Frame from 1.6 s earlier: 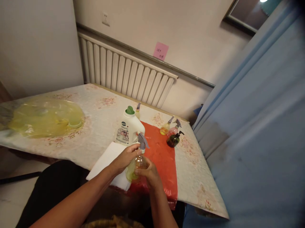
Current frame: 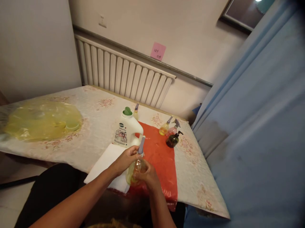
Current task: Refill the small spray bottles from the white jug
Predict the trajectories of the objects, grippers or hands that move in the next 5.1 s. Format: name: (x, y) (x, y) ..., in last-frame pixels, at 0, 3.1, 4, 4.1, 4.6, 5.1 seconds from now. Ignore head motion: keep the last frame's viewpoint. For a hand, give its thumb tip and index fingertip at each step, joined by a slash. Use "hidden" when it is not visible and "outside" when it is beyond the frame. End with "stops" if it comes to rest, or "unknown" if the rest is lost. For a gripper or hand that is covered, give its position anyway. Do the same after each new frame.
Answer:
clear yellow spray bottle: (136, 169) (134, 117) (132, 113) stops
dark green round bottle: (172, 141) (172, 141) (173, 139) (173, 139) (178, 141) (165, 157)
black pump head with tube: (178, 134) (178, 134) (178, 133) (178, 133) (184, 134) (173, 149)
left hand: (144, 155)/(143, 153) (116, 155)/(115, 151) (118, 151)/(117, 150) stops
right hand: (132, 176)/(136, 162) (131, 127)/(136, 120) (167, 139)/(177, 138) (167, 139)/(176, 139) (174, 139)/(182, 140) (162, 160)/(170, 152)

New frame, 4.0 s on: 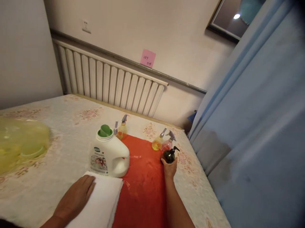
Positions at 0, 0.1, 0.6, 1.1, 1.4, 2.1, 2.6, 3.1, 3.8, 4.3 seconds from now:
dark green round bottle: (169, 156) (169, 156) (174, 158) (159, 187) (144, 209) (131, 221) (131, 218) (131, 220) (129, 217) (129, 216)
black pump head with tube: (174, 149) (174, 149) (181, 151) (168, 176) (151, 194) (132, 212) (132, 208) (131, 211) (127, 198) (124, 204)
left hand: (96, 183)/(95, 181) (96, 183)/(95, 180) (95, 183)/(95, 181) (94, 182)/(95, 182) (98, 190)/(103, 184) (129, 216)/(139, 199) (135, 216)/(135, 199) (134, 215)/(135, 203) (135, 200)/(135, 190) (133, 207)/(133, 197)
right hand: (162, 157)/(173, 155) (162, 156)/(172, 155) (169, 157)/(179, 157) (154, 192)/(165, 178) (139, 219)/(152, 193) (122, 227)/(141, 195) (121, 224)/(139, 197) (120, 225)/(138, 197) (121, 226)/(137, 197) (121, 227)/(138, 197)

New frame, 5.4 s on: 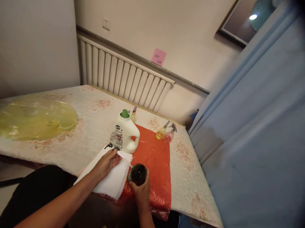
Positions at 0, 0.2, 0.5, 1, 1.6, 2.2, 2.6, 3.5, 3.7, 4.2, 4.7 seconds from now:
dark green round bottle: (138, 175) (139, 174) (143, 169) (149, 135) (138, 117) (136, 116) (135, 115) (134, 111) (133, 110) (132, 107) (131, 108)
black pump head with tube: (113, 148) (113, 151) (112, 153) (109, 154) stops
left hand: (119, 150)/(118, 152) (118, 153)/(117, 153) (116, 156)/(115, 155) (114, 156)/(114, 156) stops
right hand: (132, 181)/(145, 167) (133, 179)/(145, 167) (138, 173)/(149, 162) (143, 140)/(152, 129) (138, 123)/(140, 110) (139, 120)/(137, 108) (139, 118)/(136, 107) (138, 113)/(131, 104) (137, 111)/(130, 104) (134, 110)/(127, 103) (133, 111)/(126, 103)

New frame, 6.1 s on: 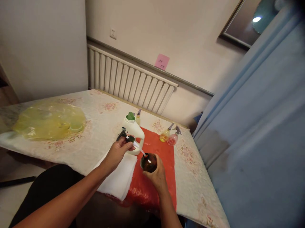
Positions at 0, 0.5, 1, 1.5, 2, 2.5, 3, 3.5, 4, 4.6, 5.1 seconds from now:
dark green round bottle: (149, 163) (146, 165) (144, 167) (145, 167) (154, 157) (149, 129) (145, 126) stops
black pump head with tube: (127, 137) (141, 154) (140, 152) (142, 152) (155, 144) (151, 122) (147, 120) stops
clear pink spray bottle: (173, 139) (173, 139) (173, 139) (173, 139) (173, 139) (173, 139) (173, 139) (172, 140) (173, 139) (180, 143) (161, 164)
grey and mint spray head: (178, 130) (178, 130) (178, 130) (178, 130) (178, 130) (178, 130) (178, 130) (178, 130) (178, 131) (188, 133) (171, 145)
left hand: (134, 143)/(133, 138) (142, 160)/(143, 157) (142, 157)/(143, 152) (144, 159)/(145, 152) (141, 156)/(142, 150) (127, 159)/(127, 156) (126, 159)/(127, 156) (127, 158)/(127, 156) (127, 159)/(126, 156) (128, 158)/(127, 156) (136, 154)/(137, 153)
right hand: (145, 170)/(153, 155) (141, 171)/(148, 156) (139, 174)/(145, 157) (139, 176)/(146, 158) (149, 162)/(155, 149) (145, 132)/(151, 126) (141, 129)/(149, 125) (169, 139)/(174, 141) (168, 139)/(175, 138) (177, 141)/(184, 141) (158, 164)/(166, 154)

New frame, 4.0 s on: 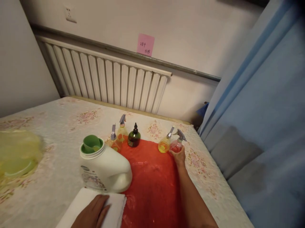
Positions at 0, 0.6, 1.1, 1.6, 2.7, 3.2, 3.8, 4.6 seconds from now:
clear pink spray bottle: (176, 147) (186, 152) (164, 208) outside outside outside outside outside
grey and mint spray head: (181, 136) (196, 137) (176, 176) outside outside outside outside outside
left hand: (108, 207)/(109, 198) (109, 206)/(110, 197) (118, 207)/(121, 197) outside outside outside outside outside
right hand: (170, 149)/(179, 145) (182, 152)/(191, 149) (158, 222)/(170, 188) outside outside outside outside outside

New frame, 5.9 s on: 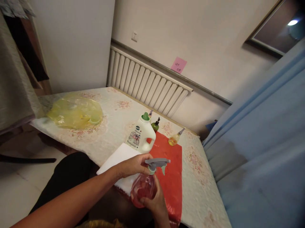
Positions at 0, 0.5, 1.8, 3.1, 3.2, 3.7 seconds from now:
clear pink spray bottle: (143, 190) (143, 190) (145, 189) (164, 136) (163, 132) (160, 124)
grey and mint spray head: (156, 163) (157, 159) (149, 143) (133, 145) (134, 146) (134, 147)
left hand: (153, 175)/(155, 166) (155, 172)/(156, 162) (150, 154)/(152, 146) (132, 149)/(135, 148) (133, 150)/(136, 149) (133, 152)/(137, 151)
right hand: (140, 199)/(149, 171) (140, 199)/(149, 172) (143, 199)/(151, 174) (159, 141)/(165, 129) (159, 137)/(165, 125) (158, 130)/(161, 117)

